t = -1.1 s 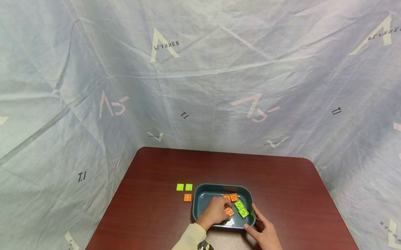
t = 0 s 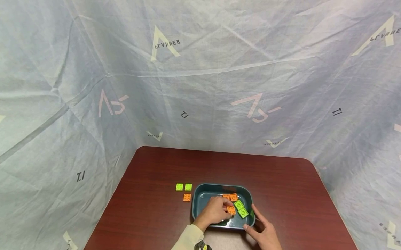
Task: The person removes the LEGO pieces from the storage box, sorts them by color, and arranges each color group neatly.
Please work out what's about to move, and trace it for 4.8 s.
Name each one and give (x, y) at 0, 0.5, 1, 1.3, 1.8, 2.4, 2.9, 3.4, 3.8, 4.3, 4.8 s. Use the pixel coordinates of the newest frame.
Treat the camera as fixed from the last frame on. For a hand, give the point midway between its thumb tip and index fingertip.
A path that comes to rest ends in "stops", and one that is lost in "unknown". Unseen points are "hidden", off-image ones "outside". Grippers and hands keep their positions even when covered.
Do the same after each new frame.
orange square LEGO brick: (231, 210) (231, 208) (229, 204) (225, 202) (216, 196) (201, 191) (191, 191) (184, 192) (180, 193) stops
left hand: (234, 213) (233, 210) (231, 206) (226, 203) (218, 198) (203, 193) (193, 193) (185, 194) (181, 195) stops

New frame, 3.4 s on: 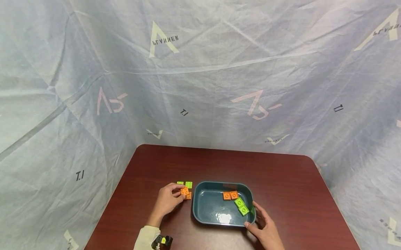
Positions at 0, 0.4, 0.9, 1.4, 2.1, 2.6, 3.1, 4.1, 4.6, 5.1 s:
left hand: (185, 192) (181, 193) (179, 195) (179, 195) (179, 194) (179, 192) (185, 186) (208, 186) (220, 190) (229, 194)

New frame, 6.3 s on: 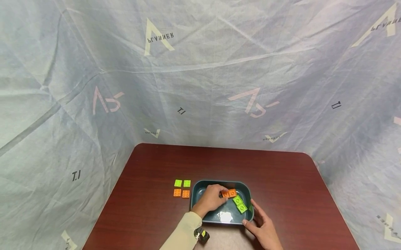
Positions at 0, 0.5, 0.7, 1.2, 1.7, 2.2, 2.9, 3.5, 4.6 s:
orange square LEGO brick: (226, 194) (226, 196) (226, 196) (226, 197) (226, 195) (225, 194) (222, 195) (223, 195) (213, 187)
left hand: (229, 196) (228, 198) (228, 198) (228, 198) (230, 195) (229, 197) (226, 198) (227, 197) (216, 187)

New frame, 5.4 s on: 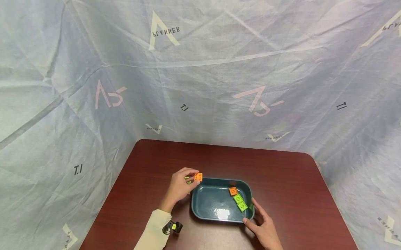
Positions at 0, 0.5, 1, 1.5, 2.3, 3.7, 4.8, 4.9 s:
orange square LEGO brick: (198, 177) (189, 178) (179, 180) (171, 184) (168, 188) hidden (169, 188) (169, 188)
left hand: (200, 178) (189, 178) (179, 180) (171, 183) (169, 188) (174, 180) (210, 182) (214, 184)

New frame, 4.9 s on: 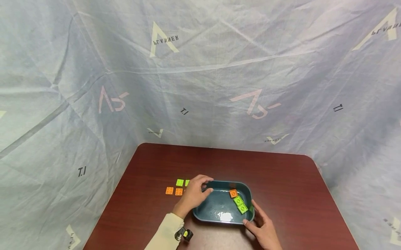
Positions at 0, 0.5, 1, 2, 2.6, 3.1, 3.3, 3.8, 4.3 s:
left hand: (213, 185) (226, 188) (237, 192) (237, 195) (236, 198) (238, 194) (237, 194) (236, 193) (233, 186)

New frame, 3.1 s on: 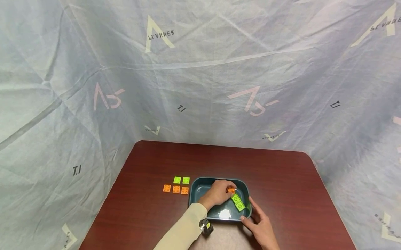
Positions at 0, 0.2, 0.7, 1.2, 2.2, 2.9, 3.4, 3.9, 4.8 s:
orange square LEGO brick: (231, 190) (231, 190) (231, 189) (228, 184) (213, 179) (199, 174) (187, 173) (176, 174) (168, 176)
left hand: (235, 192) (235, 191) (234, 191) (230, 184) (213, 180) (199, 175) (187, 174) (176, 173) (167, 176)

